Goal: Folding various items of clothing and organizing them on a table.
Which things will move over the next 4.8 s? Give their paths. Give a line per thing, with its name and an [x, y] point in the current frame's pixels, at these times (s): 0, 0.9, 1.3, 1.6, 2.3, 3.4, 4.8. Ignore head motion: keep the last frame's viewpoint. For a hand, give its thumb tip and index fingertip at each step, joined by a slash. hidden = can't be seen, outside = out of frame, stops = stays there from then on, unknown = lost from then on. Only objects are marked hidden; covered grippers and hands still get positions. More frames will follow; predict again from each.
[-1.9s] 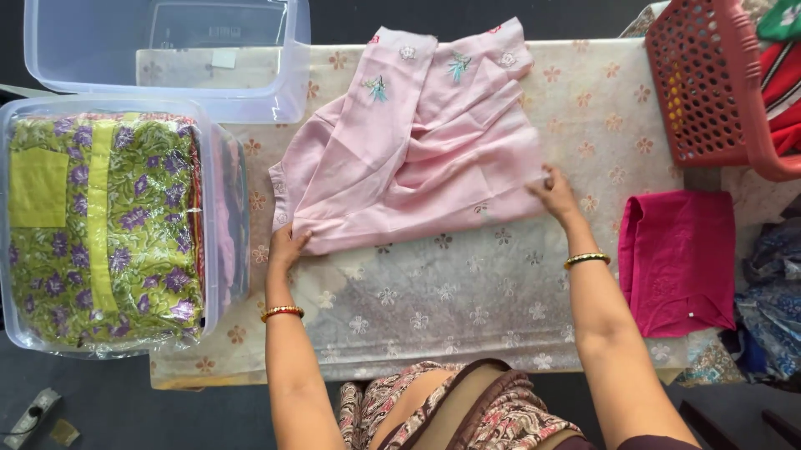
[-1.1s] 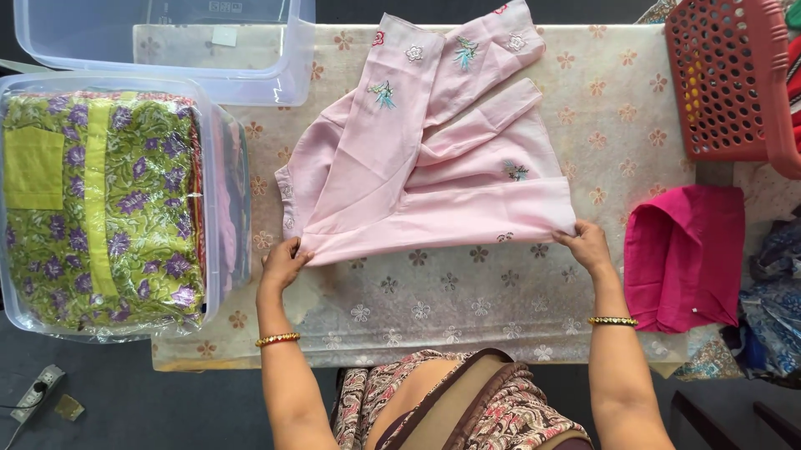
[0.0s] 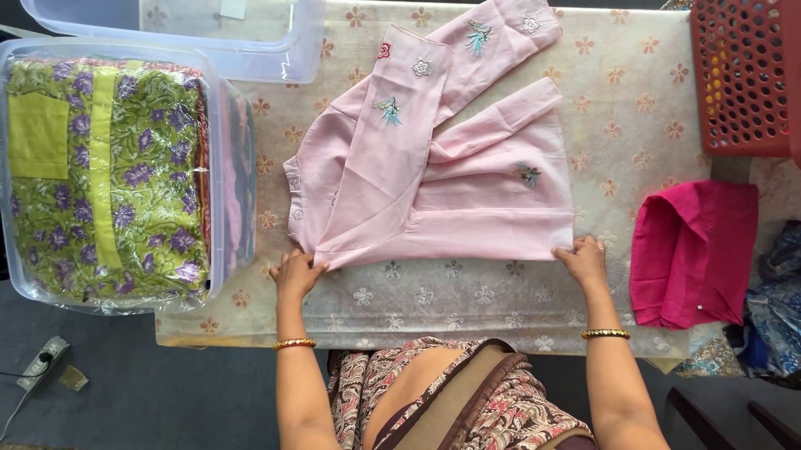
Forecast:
left hand: [328, 265]/[314, 263] [355, 254]/[339, 231] [345, 239]/[328, 229] [342, 250]/[327, 225] [386, 158]/[373, 136] [396, 248]/[395, 223] [316, 262]/[289, 236]
right hand: [553, 250]/[568, 247] [507, 232]/[521, 202] [531, 236]/[539, 220] [543, 253]/[547, 245] [490, 225]/[508, 199] [509, 229]/[532, 205] [527, 260]/[520, 256]

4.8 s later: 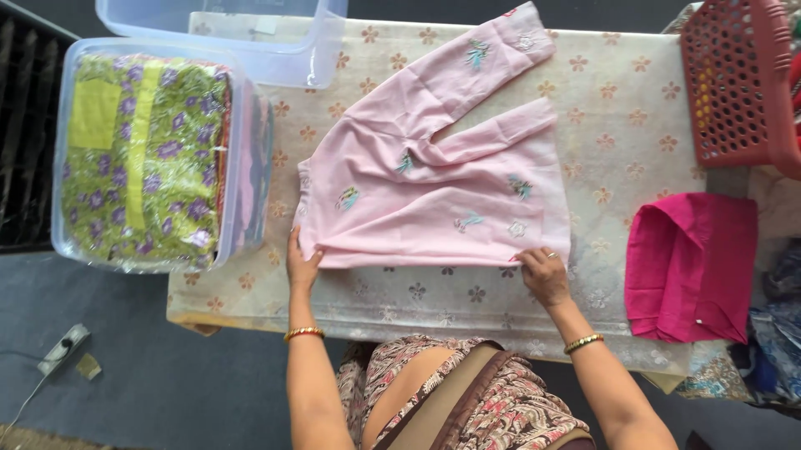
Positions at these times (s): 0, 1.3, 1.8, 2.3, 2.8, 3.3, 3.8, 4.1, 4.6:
light pink embroidered shirt: [432, 181] [435, 166] [439, 192] [431, 205] [441, 205] [440, 212] stops
left hand: [323, 253]/[300, 225] [358, 93]/[357, 90] [356, 144]/[354, 140] [358, 161]/[352, 150] [410, 122]/[396, 105] [425, 254]/[452, 238] [342, 174]/[328, 165] [327, 170]/[310, 143] [334, 163]/[315, 141]
right hand: [525, 263]/[518, 258] [535, 111]/[535, 102] [545, 183]/[541, 184] [530, 208]/[529, 191] [503, 216]/[516, 190] [475, 238]/[457, 212] [481, 226]/[472, 209] [540, 195]/[545, 178] [546, 175]/[562, 156]

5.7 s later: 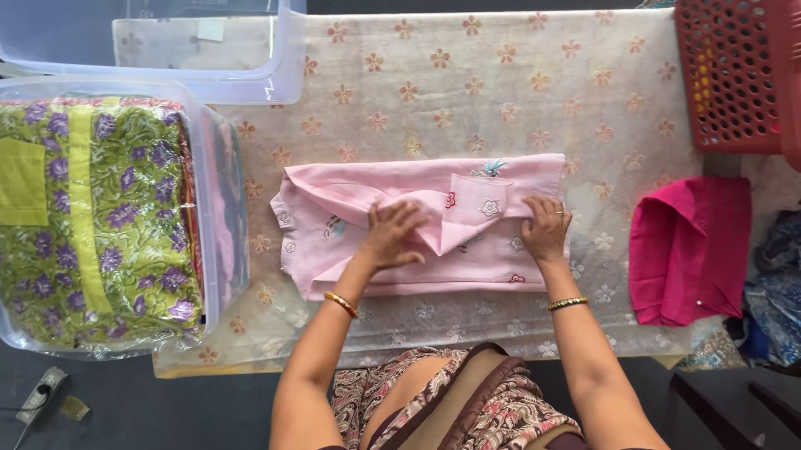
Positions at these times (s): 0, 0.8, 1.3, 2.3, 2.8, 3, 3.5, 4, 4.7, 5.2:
left hand: [415, 245]/[420, 216] [342, 217]/[350, 194] [326, 199]/[321, 195] [428, 203]/[431, 194] [378, 210]/[378, 170] [371, 213]/[380, 182] [352, 227]/[376, 217] [349, 186]/[348, 184] [329, 172]/[322, 168] [398, 242]/[417, 216]
right hand: [527, 223]/[523, 199] [499, 225]/[502, 216] [512, 202]/[521, 192] [455, 207]/[461, 186] [514, 199]/[528, 188] [502, 248]/[505, 228] [463, 358]/[448, 352] [514, 203]/[519, 193] [522, 198]/[533, 196] [550, 221]/[556, 187]

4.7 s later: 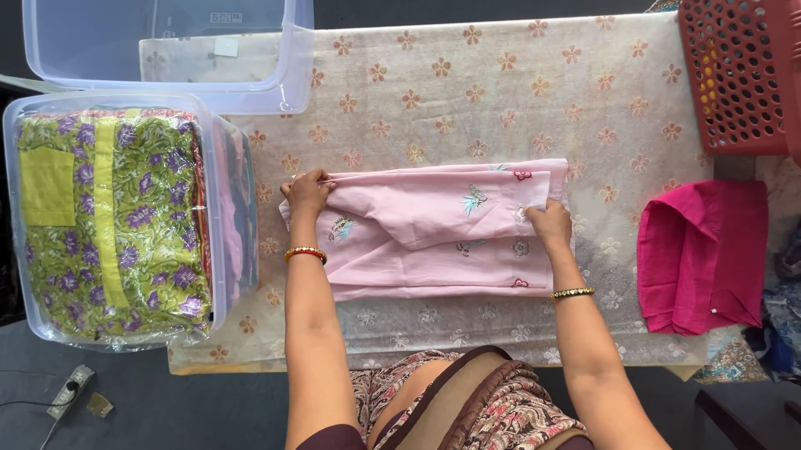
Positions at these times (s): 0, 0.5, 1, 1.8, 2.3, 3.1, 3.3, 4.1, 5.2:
light pink embroidered shirt: [428, 230] [424, 235] [420, 233] [430, 244] [436, 235] [433, 233] [431, 228] [416, 232] [358, 257]
left hand: [335, 184]/[328, 181] [400, 252]/[418, 227] [389, 225]/[406, 222] [393, 218]/[376, 187] [372, 198]/[350, 174] [324, 281]/[300, 270] [393, 270]/[386, 250] [540, 281]/[542, 258] [328, 296]/[326, 278]
right hand: [525, 210]/[536, 208] [552, 232]/[557, 198] [552, 231]/[542, 222] [485, 214]/[498, 183] [513, 199]/[529, 171] [515, 201]/[533, 169] [528, 205]/[560, 173] [521, 198]/[531, 172] [338, 215]/[318, 207]

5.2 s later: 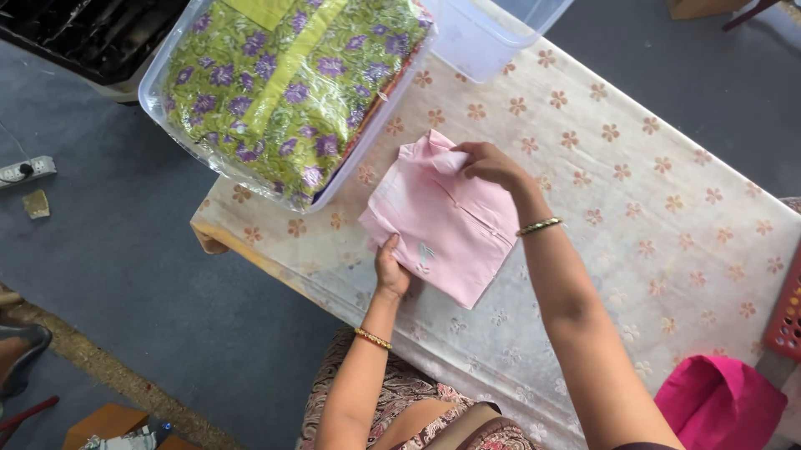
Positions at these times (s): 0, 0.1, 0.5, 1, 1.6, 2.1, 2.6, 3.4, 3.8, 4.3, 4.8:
light pink embroidered shirt: [448, 222] [444, 217] [444, 210] [452, 213] [534, 231] [506, 244] [504, 246] [507, 246] [512, 250] [512, 248] [514, 241]
left hand: [395, 236]/[398, 221] [385, 229]/[379, 215] [385, 233]/[353, 211] [401, 224]/[386, 209] [483, 255]/[487, 257] [433, 264]/[437, 253] [437, 262]/[431, 252] [459, 174]/[451, 158] [507, 209]/[512, 192] [508, 222]/[509, 186] [482, 278]/[485, 247]
right hand: [466, 175]/[449, 157] [451, 170]/[444, 154] [445, 141]/[441, 125] [448, 162]/[447, 139] [613, 290]/[613, 285] [560, 302]/[565, 291] [560, 287]/[562, 288] [576, 204]/[586, 199] [541, 219]/[561, 198] [533, 225]/[555, 203] [538, 277]/[560, 252]

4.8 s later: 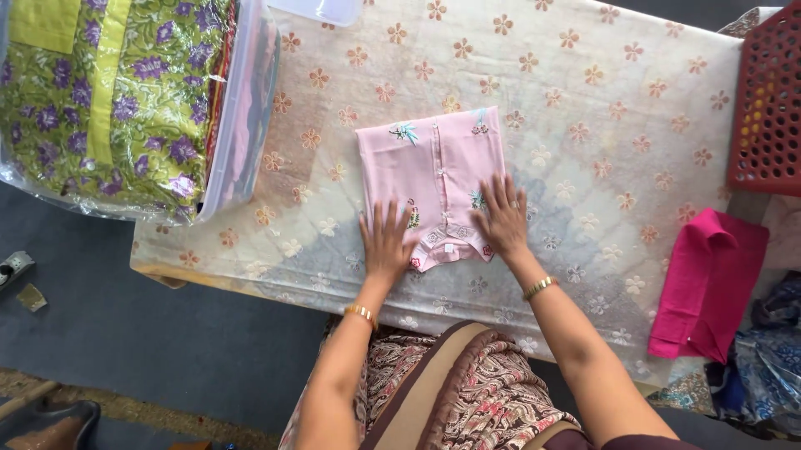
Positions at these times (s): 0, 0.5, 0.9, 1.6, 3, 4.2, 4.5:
light pink embroidered shirt: [434, 188] [436, 192] [439, 192] [446, 230] [501, 203] [500, 212] [497, 215]
left hand: [418, 235]/[407, 205] [376, 235]/[357, 219] [396, 228]/[388, 218] [400, 237]/[402, 215] [439, 247]/[442, 231] [430, 247]/[423, 236] [434, 249]/[426, 251]
right hand: [471, 212]/[484, 179] [503, 225]/[522, 203] [496, 217]/[498, 205] [501, 250]/[494, 228] [550, 244]/[557, 235] [551, 260]/[560, 247] [543, 262]/[561, 253]

